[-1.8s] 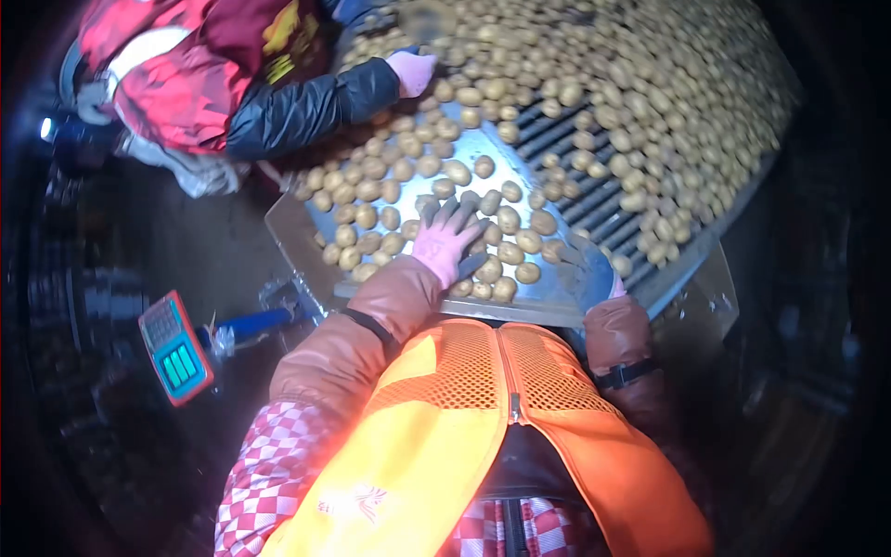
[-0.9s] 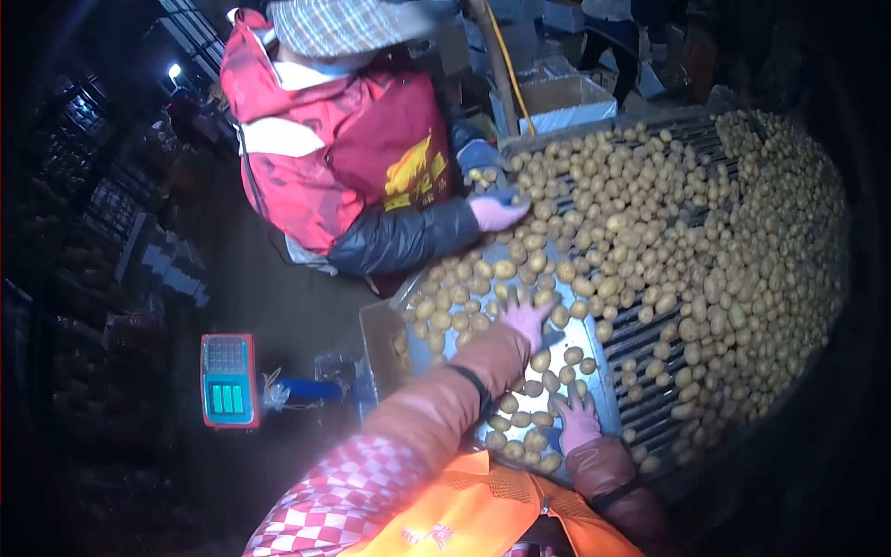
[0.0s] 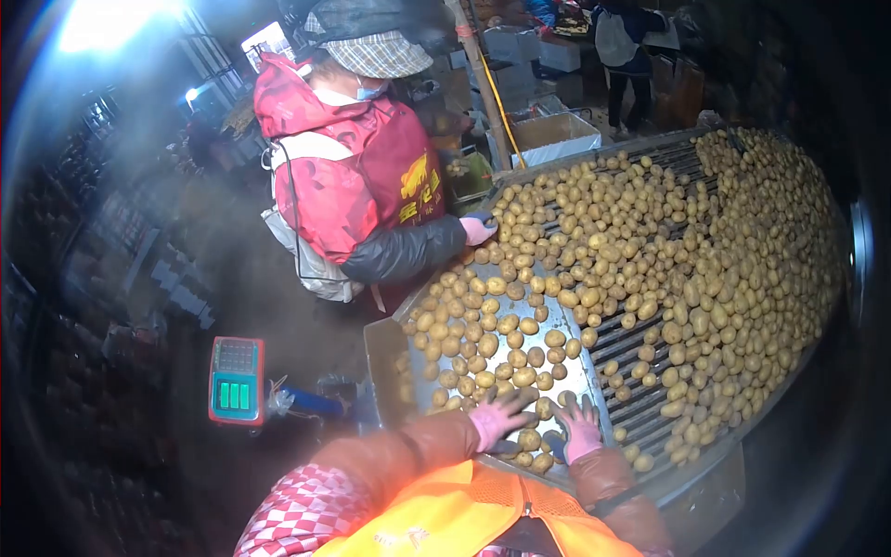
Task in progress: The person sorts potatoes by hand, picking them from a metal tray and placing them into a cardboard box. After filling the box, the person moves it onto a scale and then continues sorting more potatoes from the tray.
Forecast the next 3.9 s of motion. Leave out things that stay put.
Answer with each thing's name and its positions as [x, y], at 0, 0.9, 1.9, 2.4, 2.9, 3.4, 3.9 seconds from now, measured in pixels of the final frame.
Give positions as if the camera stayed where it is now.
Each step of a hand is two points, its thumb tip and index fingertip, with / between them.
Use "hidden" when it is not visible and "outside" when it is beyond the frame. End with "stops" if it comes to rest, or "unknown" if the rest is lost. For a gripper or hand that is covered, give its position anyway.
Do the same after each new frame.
left hand: [513, 437]/[532, 407] [497, 365]/[489, 337] [531, 328]/[530, 301] [508, 406]/[518, 379] [496, 418]/[506, 402] [501, 325]/[503, 319] [558, 338]/[555, 330]
right hand: [558, 437]/[551, 408] [526, 432]/[509, 406] [552, 404]/[545, 386] [581, 396]/[580, 381] [565, 421]/[558, 404] [573, 410]/[569, 394] [584, 374]/[577, 368]

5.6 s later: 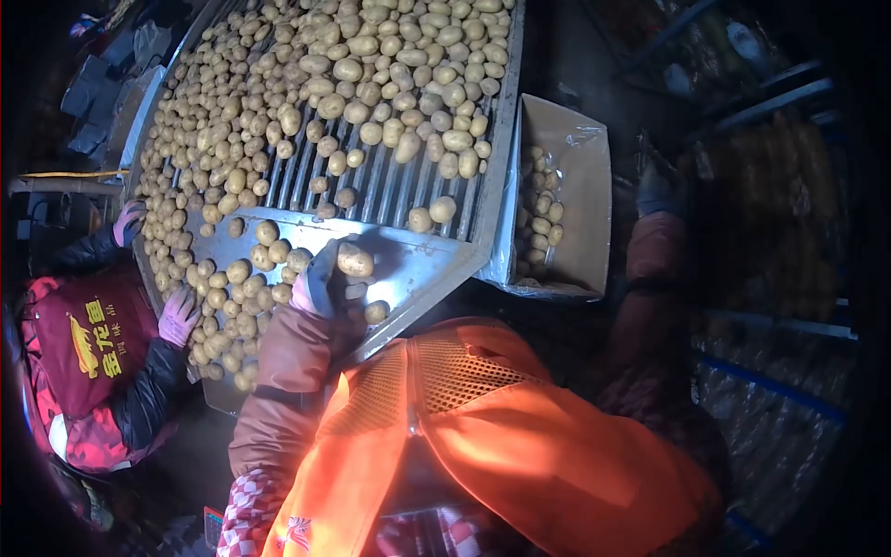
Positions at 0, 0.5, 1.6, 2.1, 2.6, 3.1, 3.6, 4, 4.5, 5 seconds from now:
large yellow-brown potato: [355, 260] [399, 236] [449, 243] [466, 251] [372, 282] [312, 293] [326, 279] [332, 275] [326, 312] [338, 279]
left hand: [330, 241]/[363, 253] [327, 241]/[357, 245] [288, 339]/[260, 329] [286, 341]/[261, 332] [343, 331]/[313, 288] [310, 290]/[309, 279] [290, 255]/[300, 262] [278, 257]/[298, 245] [296, 269]/[317, 258] [293, 282]/[309, 274]
right hand: [624, 179]/[625, 173] [406, 225]/[384, 216] [444, 220]/[426, 273] [447, 247]/[463, 268] [362, 309]/[347, 300] [294, 305]/[294, 289] [309, 267]/[295, 279] [312, 257]/[307, 273] [297, 271]/[303, 308] [322, 251]/[316, 302]

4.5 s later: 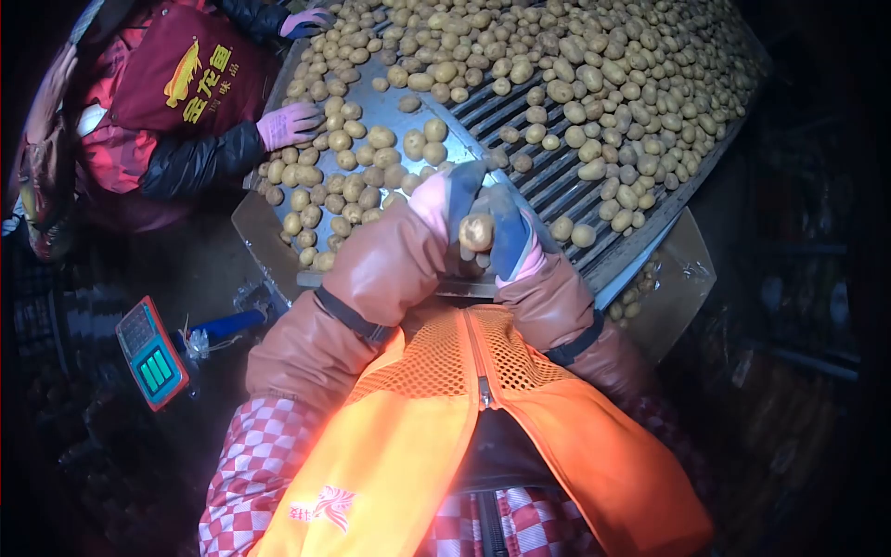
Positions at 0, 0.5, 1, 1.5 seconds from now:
large yellow-brown potato: [476, 231] [498, 217] [489, 189] [510, 187]
left hand: [495, 179]/[511, 187] [461, 185]/[472, 192] [453, 177]/[469, 193] [454, 170]/[461, 182]
right hand: [502, 182]/[466, 212] [512, 185]/[468, 217] [481, 197]/[489, 171] [498, 200]/[510, 173]

